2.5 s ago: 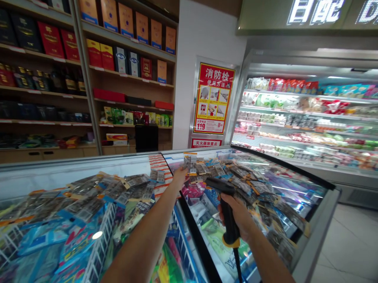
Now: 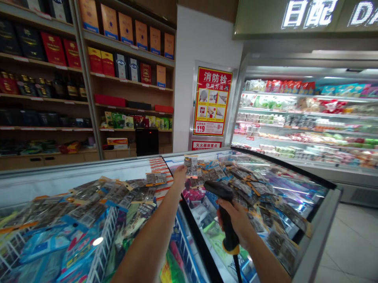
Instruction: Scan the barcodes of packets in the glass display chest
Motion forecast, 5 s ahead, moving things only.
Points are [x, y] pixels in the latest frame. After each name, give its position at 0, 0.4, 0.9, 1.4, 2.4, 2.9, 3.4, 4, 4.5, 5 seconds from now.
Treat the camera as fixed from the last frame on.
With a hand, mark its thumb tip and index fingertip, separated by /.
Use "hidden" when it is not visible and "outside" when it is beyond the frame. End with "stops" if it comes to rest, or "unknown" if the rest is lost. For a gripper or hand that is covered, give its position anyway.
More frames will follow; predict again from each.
black and yellow barcode scanner: [226, 214] [228, 213] [236, 208] [237, 208] [233, 211] [232, 217] [242, 209] [253, 207] [251, 208] [234, 212]
small tan-edged snack packet: hidden [189, 169] [162, 170] [145, 181] hidden hidden hidden hidden hidden hidden
small tan-edged snack packet: hidden hidden hidden hidden [190, 170] [190, 167] [171, 178] [147, 184] hidden hidden
small orange-edged snack packet: hidden hidden hidden hidden hidden hidden hidden hidden [202, 173] [192, 172]
right hand: [219, 199]/[218, 209] [221, 198]/[219, 206] [231, 192]/[232, 200] [233, 193]/[233, 200] [227, 196]/[227, 208] [225, 200]/[223, 207] [237, 192]/[237, 202] [249, 192]/[249, 198] [248, 194]/[248, 205] [229, 195]/[228, 207]

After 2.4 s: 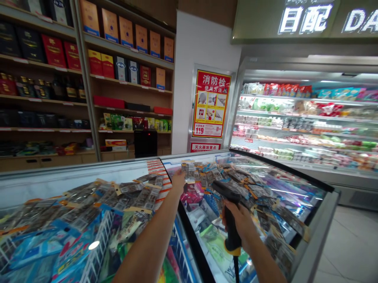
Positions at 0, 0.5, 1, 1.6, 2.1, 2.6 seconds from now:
black and yellow barcode scanner: [230, 215] [229, 221] [240, 213] [250, 211] [248, 211] [231, 216]
small tan-edged snack packet: [188, 172] [188, 170] [168, 181] [144, 187] hidden hidden
small orange-edged snack packet: hidden hidden hidden hidden [200, 175] [190, 175]
left hand: [186, 171]/[187, 170] [186, 167]/[186, 167] [163, 179]/[166, 178] [159, 181]/[159, 175] [206, 182]/[204, 181] [186, 178]/[185, 175]
right hand: [224, 199]/[224, 211] [222, 203]/[220, 210] [234, 195]/[235, 205] [246, 196]/[246, 201] [245, 198]/[246, 209] [226, 198]/[225, 210]

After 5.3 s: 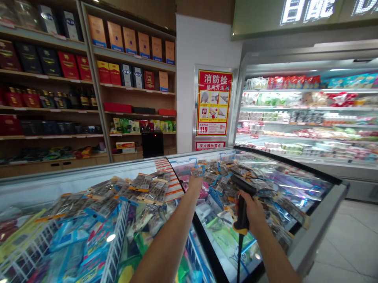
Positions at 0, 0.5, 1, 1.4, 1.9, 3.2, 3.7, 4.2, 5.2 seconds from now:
black and yellow barcode scanner: [242, 204] [243, 206] [225, 212] [227, 214] [234, 208] [239, 207] [227, 213] [226, 214] [224, 212]
small blue-edged snack packet: hidden hidden [195, 172] [194, 169] hidden [158, 180] stops
small blue-edged snack packet: hidden hidden hidden hidden hidden [196, 173] [191, 168] hidden [190, 167]
right hand: [239, 190]/[237, 197] [239, 191]/[239, 202] [217, 197]/[218, 207] [219, 198]/[219, 206] [229, 192]/[230, 201] [235, 192]/[234, 202] [221, 198]/[219, 207] [218, 198]/[218, 208] [216, 197]/[216, 205]

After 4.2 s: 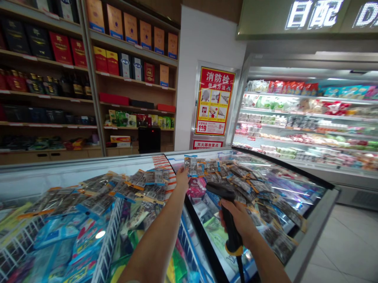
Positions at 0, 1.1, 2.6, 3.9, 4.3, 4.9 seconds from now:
black and yellow barcode scanner: [228, 215] [226, 214] [230, 212] [231, 213] [230, 212] [228, 205]
right hand: [220, 199]/[220, 208] [218, 197]/[218, 206] [222, 194]/[222, 203] [222, 195]/[223, 204] [223, 194]/[222, 202] [221, 188]/[223, 198]

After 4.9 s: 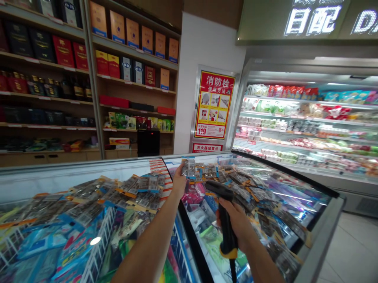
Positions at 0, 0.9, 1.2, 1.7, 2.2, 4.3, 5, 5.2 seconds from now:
black and yellow barcode scanner: [225, 216] [245, 214] [237, 209] [235, 208] [231, 221] [224, 219] [245, 207] [255, 208]
small blue-edged snack packet: [188, 169] [113, 186] [136, 180] [136, 180] [136, 180] [136, 180] hidden hidden
small orange-edged snack packet: hidden hidden hidden [195, 176] [192, 174] [188, 169] [164, 166] [139, 178]
left hand: [187, 177]/[185, 162] [136, 178]/[135, 168] [185, 171]/[184, 163] [196, 180]/[195, 175] [191, 174]/[191, 171] [187, 171]/[185, 167] [163, 169]/[161, 162] [139, 175]/[139, 170]
right hand: [218, 197]/[220, 208] [239, 195]/[241, 207] [233, 192]/[234, 204] [229, 194]/[229, 203] [225, 202]/[226, 214] [216, 200]/[216, 208] [237, 190]/[241, 199] [246, 192]/[251, 200]

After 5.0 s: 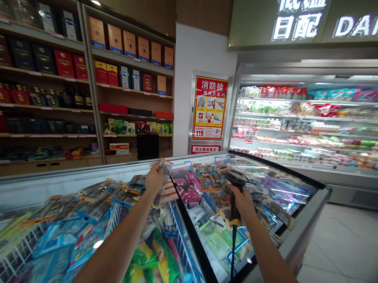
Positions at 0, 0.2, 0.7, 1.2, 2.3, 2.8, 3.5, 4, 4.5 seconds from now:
black and yellow barcode scanner: [234, 199] [243, 199] [274, 196] [279, 197] [213, 210] [215, 213] [213, 213] [212, 211] [210, 209]
small orange-edged snack packet: [164, 167] [141, 178] [141, 182] stops
bunch of dark snack packets: [232, 208] [232, 208] [237, 207] [233, 194] [223, 184] stops
left hand: [163, 170]/[160, 164] [141, 175]/[141, 172] [236, 209]/[239, 197] [246, 217]/[245, 198] [182, 172]/[181, 169] stops
right hand: [228, 185]/[231, 192] [236, 185]/[240, 192] [267, 183]/[269, 189] [270, 183]/[273, 190] [205, 196]/[207, 206] [207, 199]/[207, 208] [205, 200]/[205, 208] [205, 197]/[204, 205] [202, 195]/[202, 203]

